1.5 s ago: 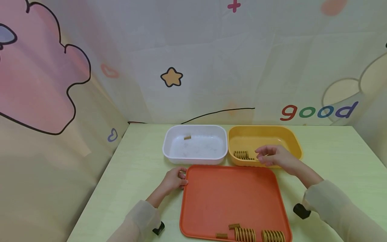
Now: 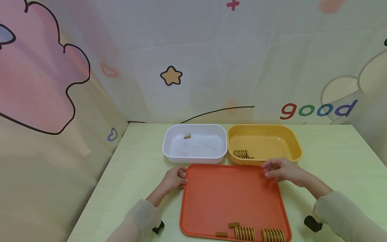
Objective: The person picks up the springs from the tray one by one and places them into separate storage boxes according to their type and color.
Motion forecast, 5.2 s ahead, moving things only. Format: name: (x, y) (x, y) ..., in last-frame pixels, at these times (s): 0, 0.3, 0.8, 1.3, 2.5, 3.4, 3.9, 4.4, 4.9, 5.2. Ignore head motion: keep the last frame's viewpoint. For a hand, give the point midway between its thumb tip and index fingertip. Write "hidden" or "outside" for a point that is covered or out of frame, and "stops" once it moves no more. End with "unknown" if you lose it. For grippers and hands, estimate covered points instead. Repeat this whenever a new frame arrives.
left hand: (190, 173) (190, 172) (190, 172) (191, 172) (193, 170) (206, 182) (212, 188) (218, 194) (223, 200) (227, 203)
right hand: (260, 167) (262, 170) (267, 171) (270, 174) (271, 176) stops

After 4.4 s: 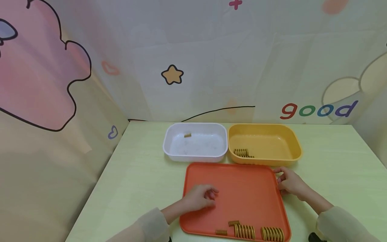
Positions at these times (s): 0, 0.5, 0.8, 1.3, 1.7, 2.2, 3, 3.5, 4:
small gold spring: (233, 222) (233, 222) (233, 222) (233, 222) (235, 222) (236, 222) (237, 221) (235, 214) (235, 207)
left hand: (218, 193) (223, 199) (227, 201) (230, 207) (231, 209) (234, 214) (234, 214) (232, 208) (231, 202)

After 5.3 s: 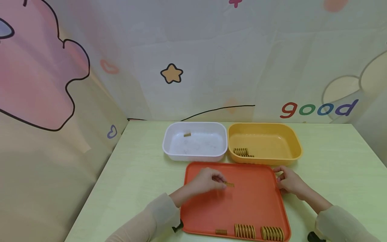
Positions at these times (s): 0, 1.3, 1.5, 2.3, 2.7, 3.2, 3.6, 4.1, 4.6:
small gold spring: (229, 184) (221, 164) (220, 162) (214, 151) (212, 148) (211, 146) (210, 144) (205, 142) (202, 141)
left hand: (226, 181) (219, 162) (218, 160) (213, 150) (210, 147) (210, 145) (209, 143) (205, 142) (201, 141)

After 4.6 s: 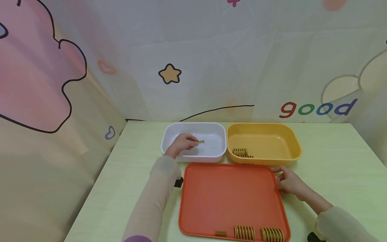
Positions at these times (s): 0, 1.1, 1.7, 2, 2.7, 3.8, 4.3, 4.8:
small gold spring: (201, 142) (196, 144) (194, 147) (194, 147) (192, 154) hidden hidden hidden
left hand: (200, 142) (196, 143) (195, 145) (193, 144) (193, 144) (195, 142) (196, 144) (198, 149)

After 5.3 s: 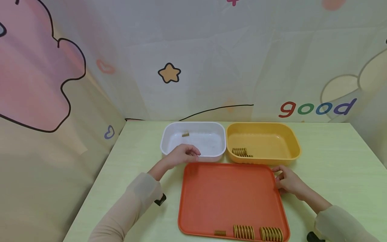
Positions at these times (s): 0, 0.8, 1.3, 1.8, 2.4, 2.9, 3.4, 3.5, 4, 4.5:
left hand: (201, 155) (203, 162) (204, 169) (206, 174) (209, 181) (211, 187) (215, 198) (216, 200) (217, 209) (219, 215)

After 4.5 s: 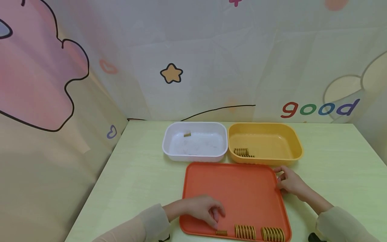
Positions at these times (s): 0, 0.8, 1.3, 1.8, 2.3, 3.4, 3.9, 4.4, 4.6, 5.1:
small gold spring: (221, 232) (222, 233) (222, 231) (222, 229) (221, 222) (218, 205) (215, 194) (212, 181) (212, 177) (208, 168)
left hand: (221, 215) (222, 220) (222, 220) (220, 220) (219, 214) (217, 200) (214, 189) (212, 177) (211, 174) (207, 166)

